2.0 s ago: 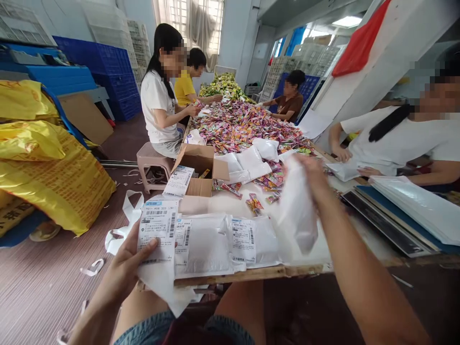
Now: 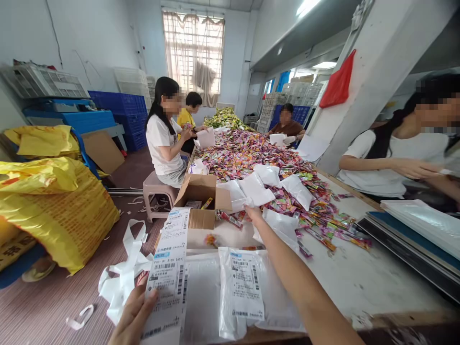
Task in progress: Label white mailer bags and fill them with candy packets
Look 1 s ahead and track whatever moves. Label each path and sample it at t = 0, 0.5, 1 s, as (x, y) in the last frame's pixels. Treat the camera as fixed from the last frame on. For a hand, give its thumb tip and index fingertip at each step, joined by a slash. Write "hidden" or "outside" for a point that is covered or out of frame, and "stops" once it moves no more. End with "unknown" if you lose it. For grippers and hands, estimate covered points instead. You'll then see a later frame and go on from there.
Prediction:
white mailer bag: (280, 228) (275, 235) (276, 250)
right hand: (243, 203)/(246, 204) (281, 219)/(290, 221) (281, 226)/(283, 234)

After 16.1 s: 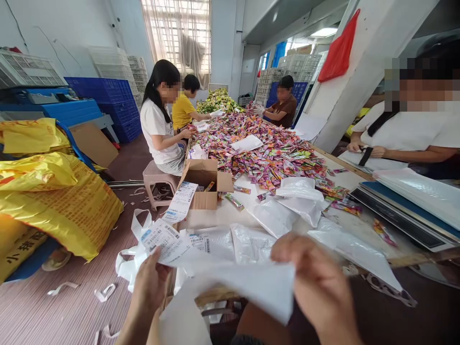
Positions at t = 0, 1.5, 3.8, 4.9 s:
strip of shipping labels: (164, 241) (127, 276) (179, 265) (154, 252)
white mailer bag: (273, 217) (255, 197) (270, 252) hidden
white mailer bag: (305, 209) (305, 209) (294, 192) (249, 252)
printed shipping label: (252, 285) (247, 254) hidden hidden
left hand: (164, 249)/(166, 238) (127, 271)/(135, 259) (181, 265)/(183, 257) (158, 253)/(158, 238)
right hand: (284, 246)/(280, 252) (270, 218)/(264, 201) (299, 188)/(303, 186) (265, 263)/(261, 265)

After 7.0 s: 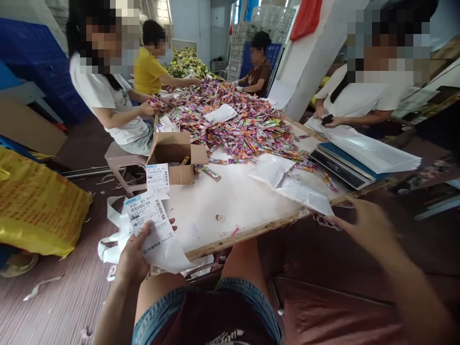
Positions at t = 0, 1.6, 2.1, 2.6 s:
strip of shipping labels: (149, 218) (151, 240) (162, 233) (173, 225)
white mailer bag: (272, 170) (272, 170) (269, 164) (244, 211)
white mailer bag: (305, 195) (206, 215) (210, 220) (210, 220)
left hand: (151, 224)/(157, 212) (154, 234)/(161, 228) unknown

